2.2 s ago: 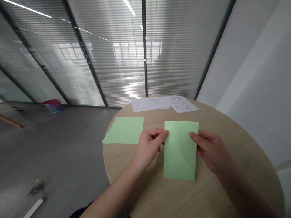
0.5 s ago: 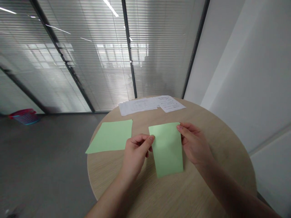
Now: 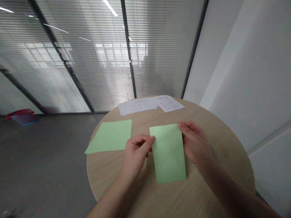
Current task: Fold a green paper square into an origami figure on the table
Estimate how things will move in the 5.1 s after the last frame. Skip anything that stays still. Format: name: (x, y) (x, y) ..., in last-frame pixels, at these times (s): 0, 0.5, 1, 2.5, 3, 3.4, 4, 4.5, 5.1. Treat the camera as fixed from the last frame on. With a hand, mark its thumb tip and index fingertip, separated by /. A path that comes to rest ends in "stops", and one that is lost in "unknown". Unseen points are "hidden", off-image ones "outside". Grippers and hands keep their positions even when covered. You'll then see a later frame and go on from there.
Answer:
folded green paper: (169, 153) (163, 150) (167, 148) (162, 155) (164, 151) (162, 145) (164, 149) (163, 159) (166, 161)
left hand: (155, 137)/(153, 146) (152, 135)/(150, 145) (162, 134)/(165, 130) (144, 137)/(142, 143) (144, 138)/(145, 142) (139, 134)/(139, 137) (147, 144)/(149, 141) (149, 151)/(152, 144) (163, 178)/(171, 169)
right hand: (179, 124)/(178, 128) (173, 127)/(170, 131) (167, 136)/(164, 143) (191, 142)/(187, 140) (177, 144)/(175, 137) (179, 142)/(178, 141) (185, 143)/(181, 141) (185, 157)/(184, 160) (177, 157)/(181, 162)

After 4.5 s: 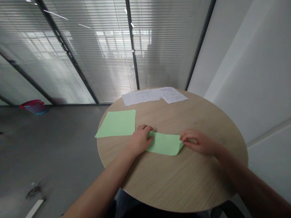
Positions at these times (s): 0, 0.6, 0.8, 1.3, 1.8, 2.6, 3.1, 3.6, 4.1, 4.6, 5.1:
folded green paper: (164, 144) (167, 145) (167, 146) (168, 147) (173, 153) (170, 155) stops
left hand: (151, 137)/(154, 131) (164, 159)/(170, 152) (167, 163)/(174, 155) (167, 164)/(170, 155) (164, 163)/(171, 159) (163, 162)/(169, 151) (164, 155)/(169, 144) stops
right hand: (184, 143)/(183, 145) (176, 143)/(181, 147) (177, 143)/(180, 147) (188, 138)/(186, 142) (187, 147)/(187, 143) (178, 159)/(176, 160) (179, 163)/(175, 167) (180, 164)/(175, 167) (182, 165)/(175, 166) stops

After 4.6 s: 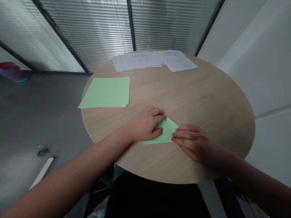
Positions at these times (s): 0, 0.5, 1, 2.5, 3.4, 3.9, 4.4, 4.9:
folded green paper: (165, 131) (165, 131) (165, 131) (162, 119) stops
left hand: (161, 130)/(167, 118) (161, 130)/(167, 119) (160, 131)/(167, 122) (157, 117)/(164, 110) stops
right hand: (180, 142)/(172, 142) (179, 143)/(171, 142) (177, 144)/(170, 143) (173, 121)/(166, 120) (184, 129)/(174, 125) (177, 114)/(172, 115) unknown

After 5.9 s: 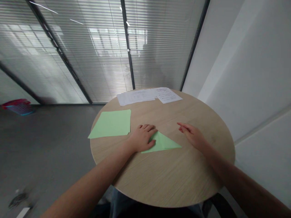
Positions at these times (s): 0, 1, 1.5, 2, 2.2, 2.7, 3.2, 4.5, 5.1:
left hand: (155, 142)/(158, 131) (153, 140)/(158, 130) (153, 143)/(160, 133) (168, 148)/(173, 144) (168, 149)/(172, 146) (163, 146)/(159, 142) (158, 143)/(163, 141) (162, 146)/(169, 146) (161, 147)/(170, 147)
right hand: (181, 128)/(175, 125) (174, 142)/(170, 136) (175, 137)/(176, 140) (174, 140)/(180, 144) (175, 140)/(178, 140) (172, 142)/(169, 143) (169, 150)/(166, 146) (185, 148)/(179, 147) (183, 149)/(176, 148)

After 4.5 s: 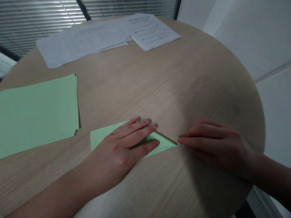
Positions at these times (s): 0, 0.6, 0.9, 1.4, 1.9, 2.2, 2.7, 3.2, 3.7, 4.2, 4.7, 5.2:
left hand: (146, 149)/(160, 144) (145, 151)/(163, 147) (146, 152)/(161, 148) (146, 153)/(160, 151) (146, 153)/(160, 151) (146, 152)/(159, 150) (147, 151)/(162, 150) (148, 152)/(161, 151) (144, 153)/(159, 151) (147, 153)/(159, 154) stops
right hand: (190, 144)/(180, 145) (187, 149)/(174, 149) (185, 149)/(174, 150) (184, 149)/(175, 150) (185, 148)/(177, 149) (184, 139)/(173, 141) (170, 141)/(167, 141) (170, 138)/(166, 140) (171, 141)/(165, 141) (173, 140)/(165, 144) stops

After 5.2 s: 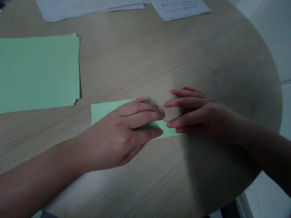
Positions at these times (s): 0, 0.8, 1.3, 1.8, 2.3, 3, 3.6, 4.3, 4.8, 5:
folded green paper: (141, 124) (134, 120) (133, 119) (136, 118) (136, 124) (139, 125) (173, 141) (147, 124) (144, 124) (143, 125)
left hand: (152, 136)/(164, 136) (153, 139)/(164, 136) (154, 145)/(162, 136) (147, 140)/(161, 132) (127, 115)/(140, 98) (145, 124)/(152, 117) unknown
right hand: (178, 126)/(170, 129) (191, 134)/(176, 130) (184, 138)/(170, 133) (185, 139)/(169, 135) (188, 142)/(171, 139) (181, 135)/(170, 132) (228, 101)/(208, 70) (149, 111)/(144, 108) stops

